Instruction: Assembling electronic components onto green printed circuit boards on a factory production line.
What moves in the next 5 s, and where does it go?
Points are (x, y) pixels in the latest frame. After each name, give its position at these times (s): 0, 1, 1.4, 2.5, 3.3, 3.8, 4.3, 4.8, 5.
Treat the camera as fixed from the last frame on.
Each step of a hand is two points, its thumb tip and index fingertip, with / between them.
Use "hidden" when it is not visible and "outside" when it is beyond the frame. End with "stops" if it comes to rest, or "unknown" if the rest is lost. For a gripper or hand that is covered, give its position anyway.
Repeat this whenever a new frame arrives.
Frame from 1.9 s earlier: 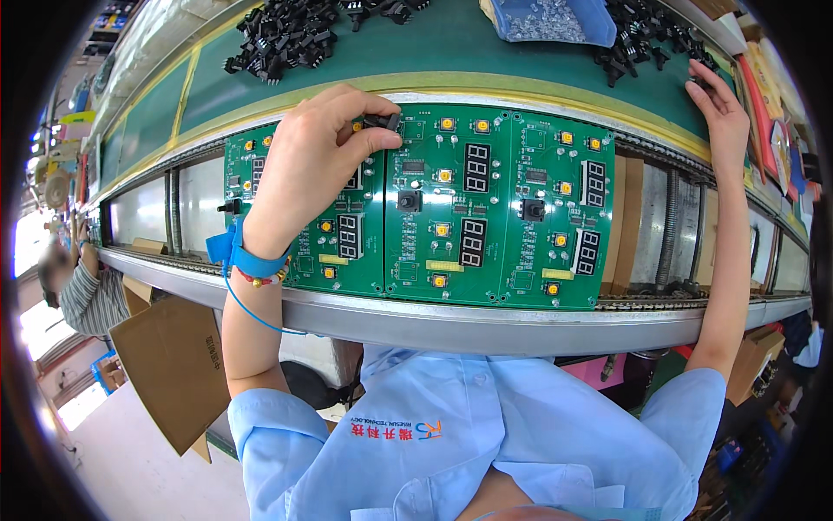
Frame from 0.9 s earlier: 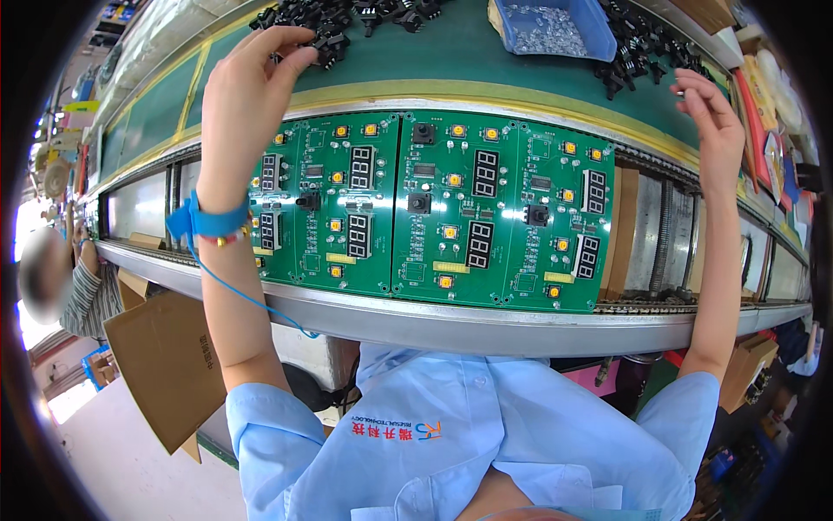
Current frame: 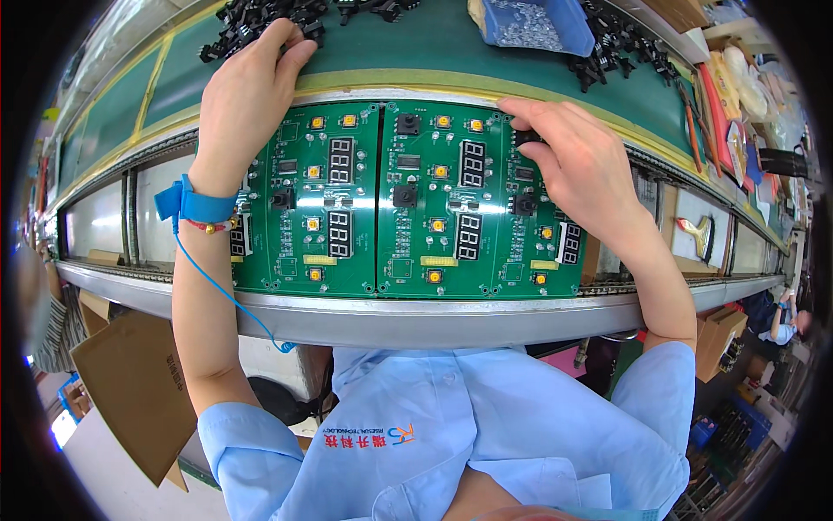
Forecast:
black rotary knob component: (525, 135) (630, 166) stops
black rotary knob component: hidden (382, 265) (431, 267) (551, 271) stops
black rotary knob component: hidden hidden (608, 138) (621, 273) stops
black rotary knob component: hidden hidden hidden hidden hidden hidden (512, 121) (450, 130) (454, 126)
left hand: (309, 49)/(292, 48) (379, 282)/(383, 255) (393, 277)/(399, 256) (185, 206)/(172, 204) (272, 97)/(236, 99) (266, 37)/(240, 25) (184, 25)/(206, 20) (185, 26)/(189, 25) (197, 5)/(208, 10)
right hand: (534, 145)/(510, 104) (647, 86)/(634, 71) (600, 163)/(590, 128) (552, 240)/(559, 211) (644, 68)/(644, 59) (619, 90)/(615, 66) (525, 123)/(505, 109) (468, 137)/(443, 105) (468, 132)/(441, 98)

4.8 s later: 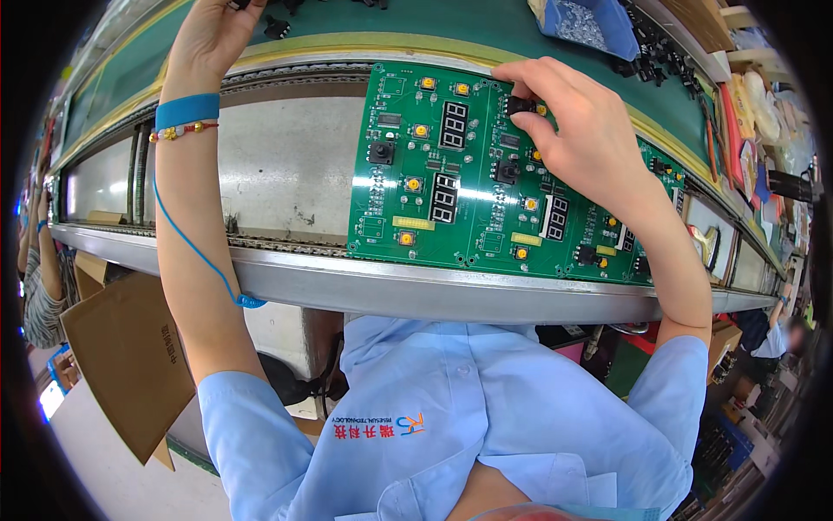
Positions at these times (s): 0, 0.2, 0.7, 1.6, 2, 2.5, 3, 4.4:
black rotary knob component: hidden hidden (307, 3) (380, 53) (379, 70) (403, 86) stops
black rotary knob component: hidden hidden hidden hidden hidden hidden (533, 238) (501, 240)
black rotary knob component: hidden hidden hidden hidden hidden hidden (337, 30) (349, 208)
left hand: outside outside outside (384, 66)/(391, 40) (380, 82)/(387, 60) (392, 93)/(414, 66) (293, 55)/(316, 3) (348, 234)/(359, 199)
right hand: (527, 115)/(511, 81) (525, 111)/(508, 75) (650, 52)/(649, 23) (684, 96)/(684, 74) (683, 102)/(680, 84) (692, 96)/(687, 79) (531, 254)/(536, 220) (523, 233)/(527, 212)

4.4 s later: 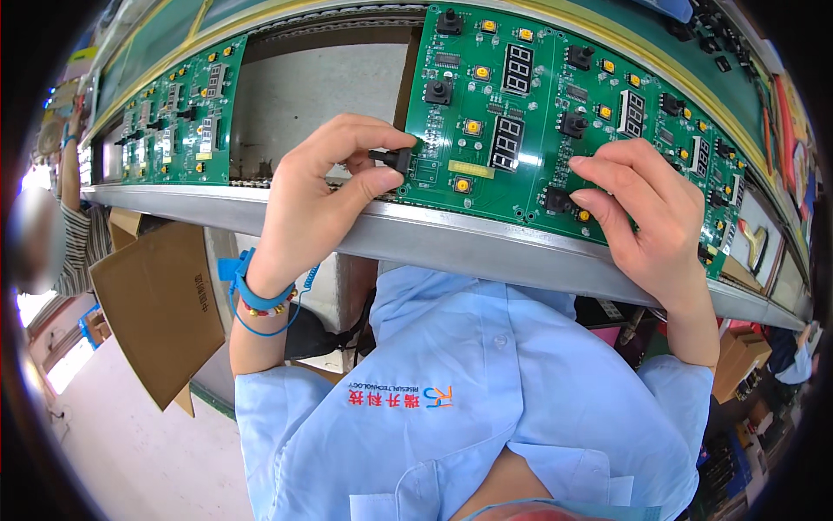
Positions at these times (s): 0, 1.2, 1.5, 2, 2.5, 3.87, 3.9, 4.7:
black rotary knob component: (394, 160) (416, 178) (557, 191) stops
green circuit board panel: (704, 180) (704, 180) (704, 180) (704, 180) (698, 178) (720, 202) stops
green circuit board panel: (540, 117) (540, 117) (540, 117) (537, 118) (602, 142) (623, 157) (624, 156) (639, 157)
left hand: (389, 180)/(403, 142) (405, 178)/(424, 141) (391, 133)/(396, 120) (396, 138)/(400, 128) (274, 122)/(281, 111) (255, 123)/(261, 117) stops
right hand: (582, 194)/(588, 169) (589, 203)/(596, 177) (568, 268)/(555, 245) (408, 245)/(376, 207) (490, 211)/(488, 176) (658, 169)/(646, 132) (658, 166)/(646, 131) (679, 156)/(671, 123)

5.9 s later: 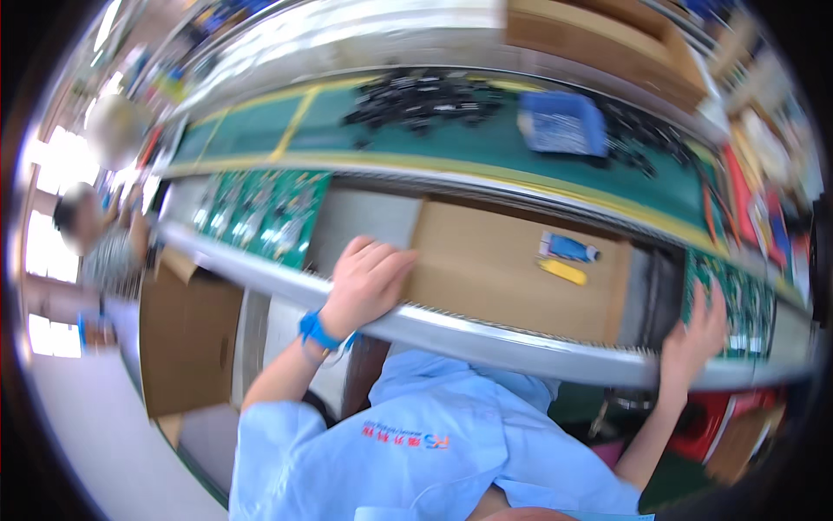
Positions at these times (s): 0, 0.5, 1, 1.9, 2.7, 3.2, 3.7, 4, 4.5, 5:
green circuit board panel: (713, 302) (746, 313) (749, 314) (736, 313) stops
green circuit board panel: (282, 216) (282, 216) (282, 216) (485, 258) (514, 262) stops
green circuit board panel: (224, 206) (222, 214) (233, 204) (341, 228) (362, 205) stops
small clear LED: hidden hidden hidden hidden hidden (608, 232) (604, 240) (596, 246) (589, 248) (589, 247)
small clear LED: hidden hidden hidden hidden hidden hidden hidden (518, 205) (519, 225) (531, 230)
left hand: (405, 264)/(413, 256) (224, 233)/(212, 224) (224, 221)/(213, 224) (346, 297)/(330, 263) (560, 133)/(563, 116) (567, 124)/(562, 119) (531, 125)/(553, 119) (507, 193)/(525, 195) (518, 224)/(527, 214) (527, 224)/(526, 229)
right hand: (693, 325)/(704, 282) (728, 305)/(739, 283) (724, 304)/(734, 286) (574, 139)/(564, 120) (608, 111)/(599, 108) (616, 232)/(613, 231) (609, 242)/(599, 231) (602, 246)/(598, 244) (598, 247)/(596, 227) (600, 245)/(591, 227)

